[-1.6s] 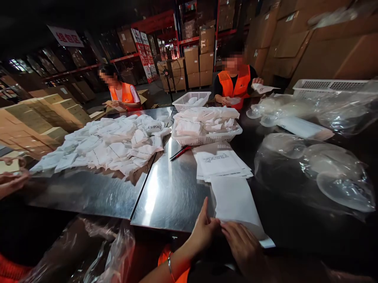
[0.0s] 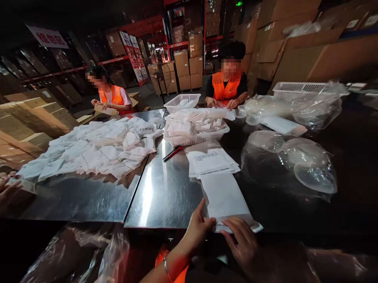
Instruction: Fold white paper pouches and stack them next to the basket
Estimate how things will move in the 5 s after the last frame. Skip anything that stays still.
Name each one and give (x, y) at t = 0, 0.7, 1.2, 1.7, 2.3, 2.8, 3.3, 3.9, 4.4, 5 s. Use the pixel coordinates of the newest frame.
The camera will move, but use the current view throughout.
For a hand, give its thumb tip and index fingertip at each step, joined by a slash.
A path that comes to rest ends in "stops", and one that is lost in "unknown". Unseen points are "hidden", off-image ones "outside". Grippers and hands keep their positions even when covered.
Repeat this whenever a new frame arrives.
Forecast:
white paper pouch: (227, 201) (228, 201) (226, 202) (226, 212) (233, 214) (220, 197) (218, 216) (214, 200) (211, 202) (211, 204)
left hand: (218, 217)/(204, 199) (217, 214)/(200, 194) (214, 228)/(218, 223) (198, 217)/(205, 206) (210, 221)/(221, 213) (203, 205)/(210, 206) (205, 222)/(215, 215) (195, 202)/(197, 211) (190, 199)/(192, 211) (189, 198)/(191, 208)
right hand: (226, 229)/(222, 222) (225, 230)/(219, 230) unknown

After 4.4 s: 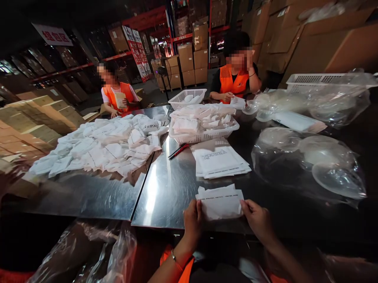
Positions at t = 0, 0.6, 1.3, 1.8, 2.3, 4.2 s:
white paper pouch: (220, 204) (220, 206) (216, 195) (220, 198) (200, 178) hidden
left hand: (198, 200)/(200, 212) (196, 199)/(199, 209) (219, 198)/(223, 187) (211, 194)/(202, 180) (188, 181)/(194, 174) (211, 167)/(213, 170)
right hand: (241, 200)/(244, 213) (240, 202)/(245, 216) (225, 197)/(215, 182) (225, 196)/(228, 182) (249, 190)/(226, 184) (322, 137)/(316, 144)

